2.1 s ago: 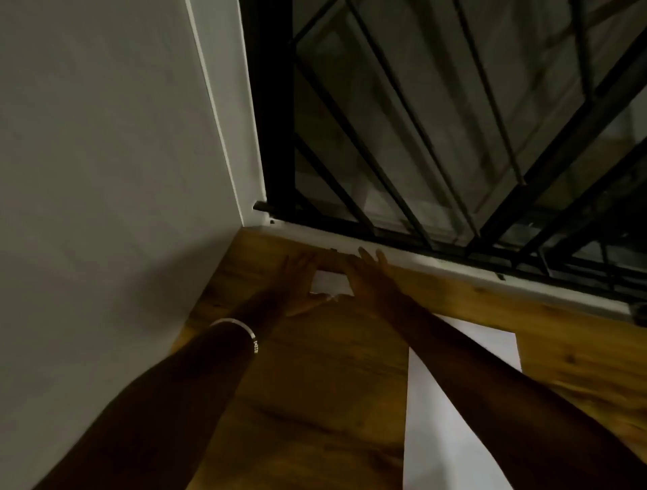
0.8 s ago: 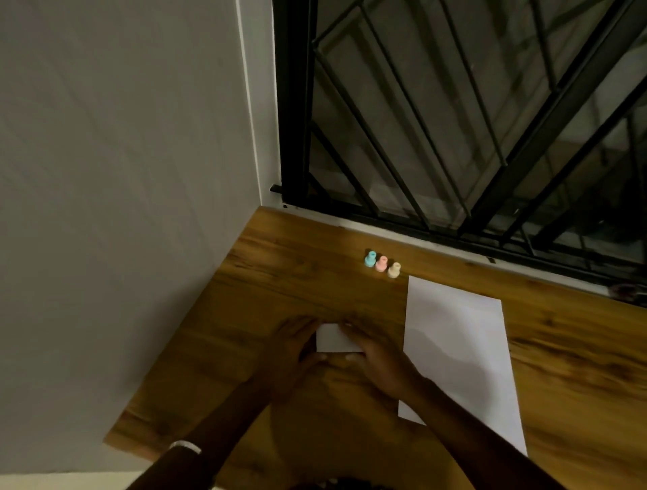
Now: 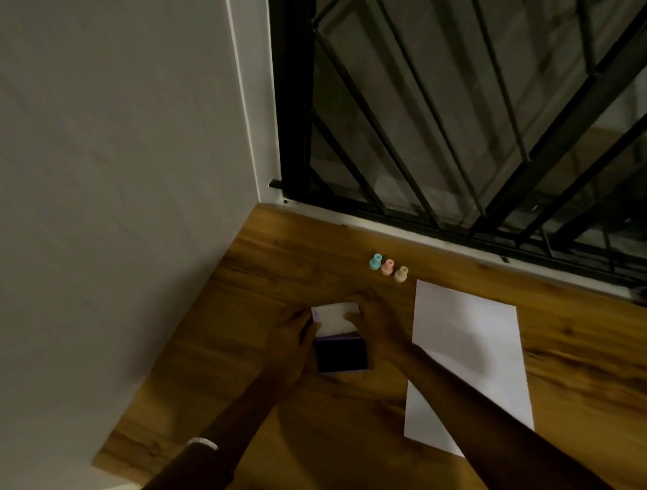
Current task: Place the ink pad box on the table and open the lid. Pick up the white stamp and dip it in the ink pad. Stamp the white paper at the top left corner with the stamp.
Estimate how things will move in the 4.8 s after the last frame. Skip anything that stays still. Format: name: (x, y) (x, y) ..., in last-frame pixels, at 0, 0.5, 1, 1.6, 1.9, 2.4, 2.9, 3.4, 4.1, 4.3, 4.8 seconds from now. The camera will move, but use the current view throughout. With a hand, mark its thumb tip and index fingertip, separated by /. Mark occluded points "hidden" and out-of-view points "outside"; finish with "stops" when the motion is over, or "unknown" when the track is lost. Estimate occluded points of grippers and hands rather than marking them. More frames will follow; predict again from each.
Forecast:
small cream-white stamp: (401, 274) (401, 274) (401, 273) (347, 322) (333, 340) (344, 336) (330, 352) (331, 356) (407, 323) (439, 306) (427, 283)
left hand: (316, 321)/(314, 307) (314, 319)/(309, 305) (313, 320)/(309, 310) (333, 343)/(327, 317) (331, 345)/(336, 333) (298, 331)/(300, 328) (316, 356)/(323, 347) (311, 350)/(321, 349) (374, 348)/(378, 351) (435, 360)/(423, 338) (449, 397)/(423, 346)
right hand: (347, 311)/(346, 298) (371, 289)/(374, 289) (400, 276)/(404, 268) (342, 323)/(343, 322) (326, 336)/(328, 336) (348, 341)/(339, 330) (329, 354)/(326, 335) (328, 362)/(327, 338) (409, 334)/(408, 312) (431, 308)/(436, 298) (425, 286)/(429, 273)

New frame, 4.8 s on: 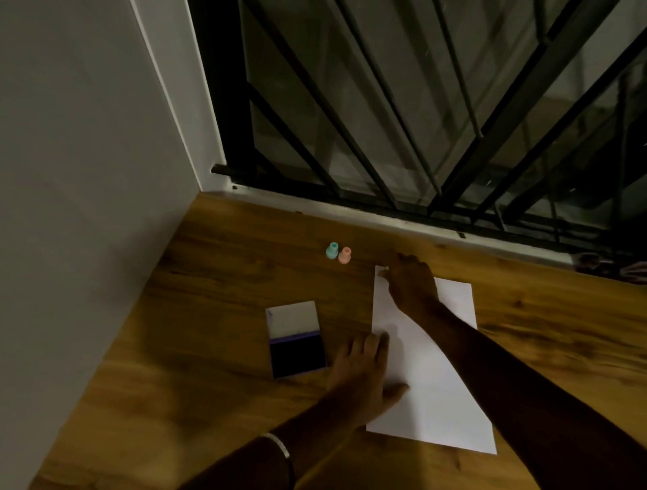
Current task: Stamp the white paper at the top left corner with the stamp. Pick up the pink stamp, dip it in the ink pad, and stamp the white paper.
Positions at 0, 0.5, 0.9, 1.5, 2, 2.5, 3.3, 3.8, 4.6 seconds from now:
small cream-white stamp: (385, 270) (379, 272) (378, 270) (388, 279) (350, 321) (346, 325) (339, 331) (362, 274) (358, 259)
left hand: (408, 386)/(383, 336) (407, 384)/(381, 336) (408, 387)/(381, 338) (389, 359)/(382, 325) (325, 320)/(335, 330) (315, 308)/(334, 313) (332, 302)/(346, 314) (327, 297)/(328, 303) (325, 285)/(328, 275)
right hand: (383, 273)/(387, 259) (381, 275)/(380, 260) (379, 276)/(380, 265) (383, 282)/(388, 272) (356, 330)/(352, 315) (321, 349)/(321, 332) (339, 335)/(335, 320) (360, 275)/(360, 264) (342, 262)/(354, 246)

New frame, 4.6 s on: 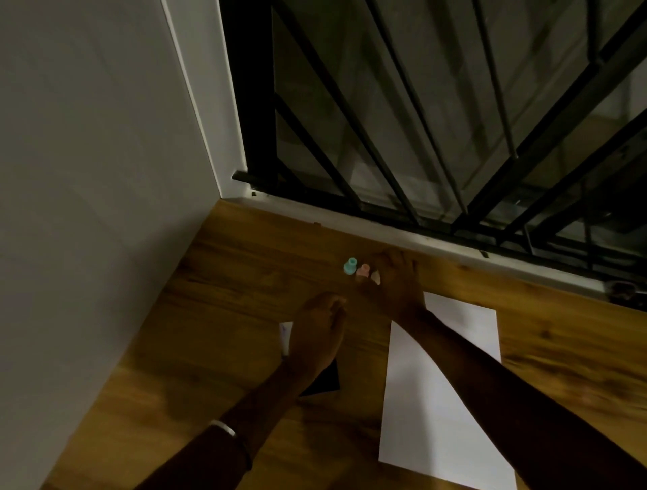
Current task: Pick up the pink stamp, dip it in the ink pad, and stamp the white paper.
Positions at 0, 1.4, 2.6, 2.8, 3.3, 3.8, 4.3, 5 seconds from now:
ink pad box with white lid: (318, 376) (318, 376) (304, 361) stops
small pink stamp: (363, 271) (328, 365) (316, 378) (336, 356) (423, 306) (415, 292) (412, 294) (422, 287)
left hand: (343, 304)/(345, 294) (283, 349)/(293, 344) (289, 364)/(290, 363) (288, 363)/(289, 363) (416, 356)/(403, 328) (418, 372)/(395, 330) (420, 366)/(397, 324) (414, 356)/(400, 320)
right hand: (360, 279)/(374, 263) (331, 371)/(326, 359) (321, 371)/(318, 361) (338, 362)/(338, 354) (429, 318)/(424, 294) (427, 300)/(417, 280) (419, 299)/(412, 285) (431, 297)/(426, 282)

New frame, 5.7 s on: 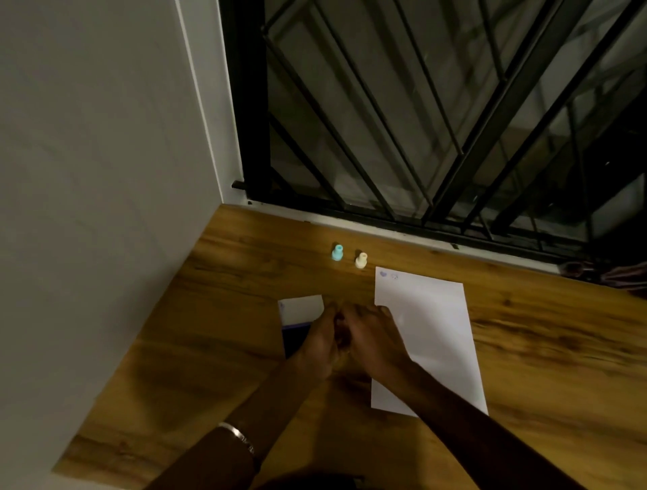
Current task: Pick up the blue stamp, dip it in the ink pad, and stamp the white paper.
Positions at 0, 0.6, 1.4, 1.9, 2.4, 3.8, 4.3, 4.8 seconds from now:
small pink stamp: (341, 319) (340, 321) (351, 253) stops
small blue stamp: (337, 253) (337, 253) (337, 253) (337, 253) (330, 269) (308, 338) (308, 338) (389, 296)
left hand: (336, 302)/(353, 308) (333, 293)/(348, 305) (338, 256)/(330, 248) (343, 252)/(334, 248) (327, 270)/(329, 268) (289, 330)/(285, 333) stops
right hand: (337, 325)/(337, 314) (334, 328)/(335, 317) (353, 256)/(350, 250) (347, 261)/(352, 250) (321, 267)/(324, 262) (304, 338)/(307, 323) (304, 337)/(307, 327) (384, 303)/(386, 294)

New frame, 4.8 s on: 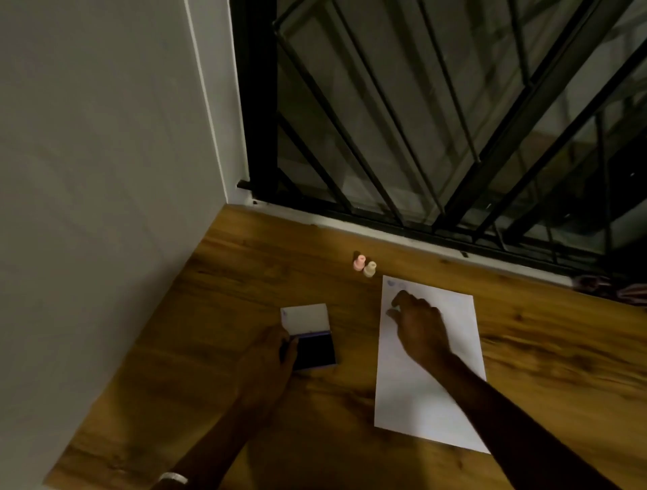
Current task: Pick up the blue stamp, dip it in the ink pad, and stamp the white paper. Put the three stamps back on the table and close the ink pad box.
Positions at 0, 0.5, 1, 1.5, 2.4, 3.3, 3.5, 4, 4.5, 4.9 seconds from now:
small blue stamp: (396, 308) (415, 281) (410, 288) (425, 277) (335, 340) (328, 342) (329, 337) (354, 273) (346, 262) (348, 262)
left hand: (294, 339)/(288, 344) (295, 339)/(290, 345) (297, 339)/(291, 343) (295, 339)/(290, 345) (324, 326)/(339, 330) (320, 321)/(332, 328) (322, 316)/(336, 325) (297, 327)/(278, 307) (303, 328)/(282, 305) (294, 325)/(279, 308)
right hand: (390, 315)/(393, 306) (420, 292)/(418, 273) (413, 293)/(413, 281) (429, 286)/(430, 269) (333, 358)/(334, 336) (326, 349)/(329, 336) (322, 346)/(327, 328) (353, 276)/(355, 265) (348, 263)/(347, 251) (350, 268)/(353, 258)

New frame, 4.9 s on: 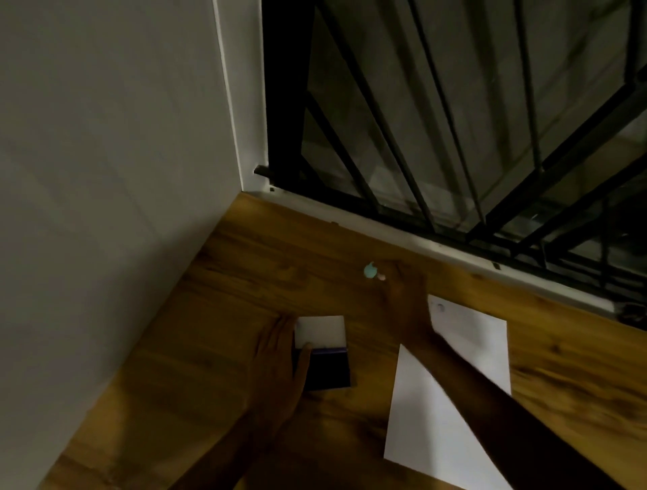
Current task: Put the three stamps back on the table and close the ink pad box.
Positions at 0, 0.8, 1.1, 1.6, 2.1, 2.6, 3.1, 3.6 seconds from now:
ink pad box with white lid: (322, 352) (321, 359) (321, 381) (322, 386) (323, 382) (321, 381) (321, 354) (331, 279)
left hand: (309, 343)/(292, 318) (276, 326)/(286, 325) (290, 360)/(297, 356) (307, 408)/(310, 380) (312, 399)/(312, 369) (306, 405)/(308, 374) (313, 367)/(312, 340) (326, 286)/(328, 265)
right hand: (375, 281)/(378, 269) (347, 338)/(349, 318) (351, 357)/(345, 356) (342, 394)/(338, 379) (331, 395)/(329, 362) (333, 394)/(329, 367) (334, 370)/(332, 338) (339, 293)/(340, 268)

